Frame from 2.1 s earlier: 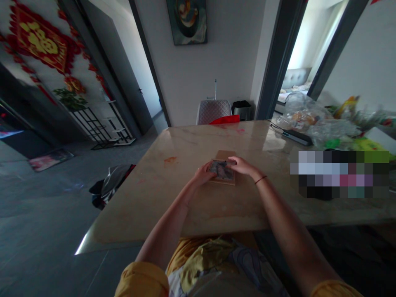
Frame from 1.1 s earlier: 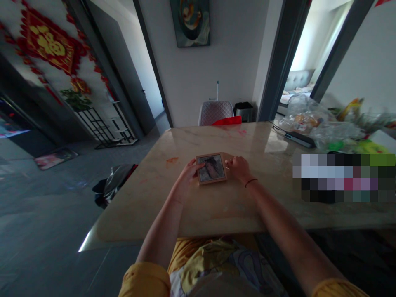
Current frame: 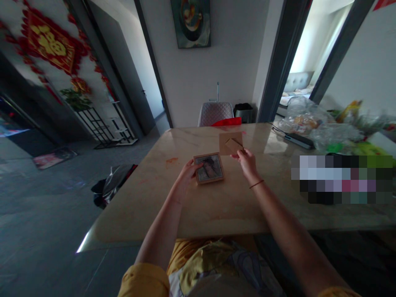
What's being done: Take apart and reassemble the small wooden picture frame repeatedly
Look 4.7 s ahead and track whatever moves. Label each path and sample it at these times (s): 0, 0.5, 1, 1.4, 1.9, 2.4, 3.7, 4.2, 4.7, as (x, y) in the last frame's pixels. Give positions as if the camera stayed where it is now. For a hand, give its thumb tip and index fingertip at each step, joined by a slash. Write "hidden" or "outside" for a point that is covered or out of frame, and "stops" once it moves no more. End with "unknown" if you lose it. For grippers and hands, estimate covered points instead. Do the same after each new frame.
brown backing board with stand: (231, 144) (215, 157) (208, 168) (208, 166) (209, 164) (207, 166) (214, 165) (214, 167) (220, 164)
left hand: (204, 164)/(201, 159) (201, 162)/(202, 160) (202, 160)/(200, 159) (204, 160)/(200, 156) (206, 161)/(199, 153) (202, 161)/(199, 158) (209, 160)/(202, 149) (208, 161)/(205, 156) (203, 158)/(203, 159)
right hand: (237, 149)/(235, 150) (222, 161)/(225, 160) (215, 171)/(217, 159) (214, 168)/(219, 157) (218, 164)/(220, 156) (215, 167)/(219, 160) (221, 157)/(219, 157) (220, 159)/(224, 156) (225, 157)/(229, 163)

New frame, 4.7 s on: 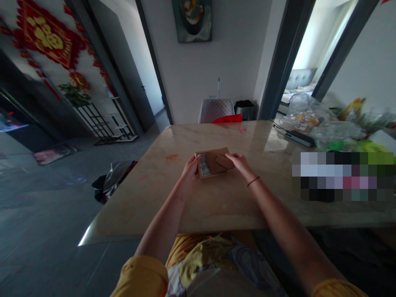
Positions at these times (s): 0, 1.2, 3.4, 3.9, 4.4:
brown backing board with stand: (220, 161) (213, 161) (205, 162) (210, 150) (206, 167)
left hand: (203, 155)/(203, 156) (202, 152)/(204, 153) (197, 156)/(199, 159) stops
right hand: (224, 154)/(229, 160) (225, 157)/(222, 155) (218, 166)/(210, 162) (223, 157)/(219, 159) (222, 171)/(215, 170)

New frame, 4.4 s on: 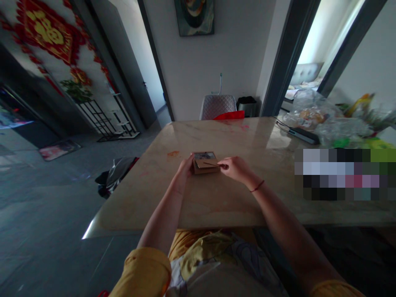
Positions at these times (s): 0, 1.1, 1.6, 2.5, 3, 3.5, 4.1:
small wooden picture frame: (205, 162) (205, 164) (205, 162) (208, 162) (211, 157) (218, 164) (219, 164)
brown backing board with stand: (207, 163) (206, 160) (207, 160) (208, 160) (211, 157) (218, 164) (219, 164)
left hand: (196, 152)/(200, 156) (203, 155)/(205, 157) (204, 154)/(204, 156) (201, 156)/(200, 158) (202, 152)/(204, 150) (212, 158)/(214, 149) (213, 159)/(215, 148)
right hand: (223, 167)/(216, 167) (216, 166)/(213, 164) (214, 163)/(213, 161) (219, 159)/(217, 159) (220, 156)/(219, 158) (223, 152)/(221, 155) (223, 154)/(222, 155)

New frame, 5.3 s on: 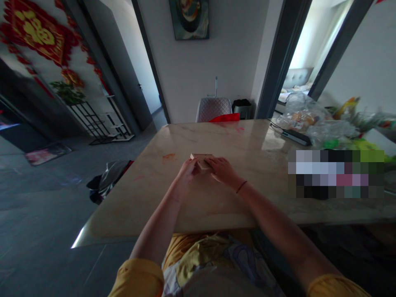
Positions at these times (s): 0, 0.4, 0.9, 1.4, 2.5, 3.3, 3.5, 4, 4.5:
small wooden picture frame: (203, 163) (210, 153) (213, 152) (208, 154) (206, 161) (208, 163) stops
left hand: (200, 157)/(198, 159) (196, 153)/(199, 155) (202, 158)/(202, 160) (199, 156)/(198, 156) (200, 153)/(198, 152) (201, 160)/(199, 163) (200, 160)/(200, 161) (191, 150)/(191, 152) (198, 162)/(190, 141)
right hand: (211, 173)/(204, 162) (213, 163)/(212, 154) (216, 156)/(215, 155) (212, 160)/(210, 158) (215, 167)/(215, 162) (217, 165)/(219, 169) (216, 164)/(218, 167) (219, 155)/(220, 156) (221, 162)/(223, 143)

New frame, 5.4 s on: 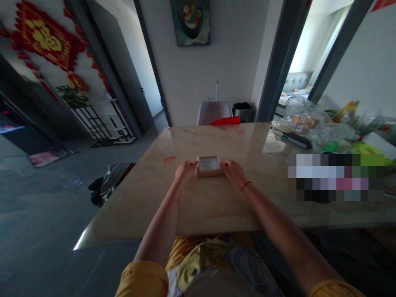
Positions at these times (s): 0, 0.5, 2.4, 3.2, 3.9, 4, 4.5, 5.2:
small wooden picture frame: (209, 166) (209, 166) (206, 166) (206, 161) (208, 157) (209, 156) (213, 158) (214, 158)
left hand: (198, 162)/(194, 171) (190, 149)/(186, 166) (196, 160)/(195, 160) unknown
right hand: (220, 162)/(224, 171) (225, 153)/(231, 167) (218, 164)/(216, 164) (217, 165)/(220, 154) (219, 161)/(219, 155) (220, 159)/(218, 152) (223, 157)/(221, 151) (224, 157)/(223, 151)

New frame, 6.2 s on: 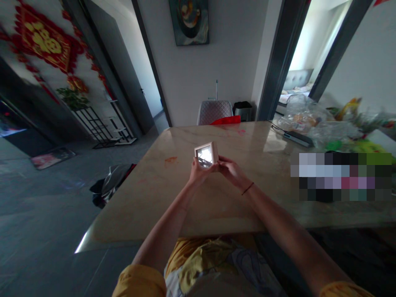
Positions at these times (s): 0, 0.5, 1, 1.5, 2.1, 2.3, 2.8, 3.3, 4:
small wooden picture frame: (206, 156) (207, 155) (210, 158) (215, 156) (218, 162) (218, 163) (216, 166) (216, 165) (215, 160)
brown backing board with stand: hidden hidden (212, 158) (216, 156) (218, 162) (218, 163) (216, 166) (216, 165) (215, 159)

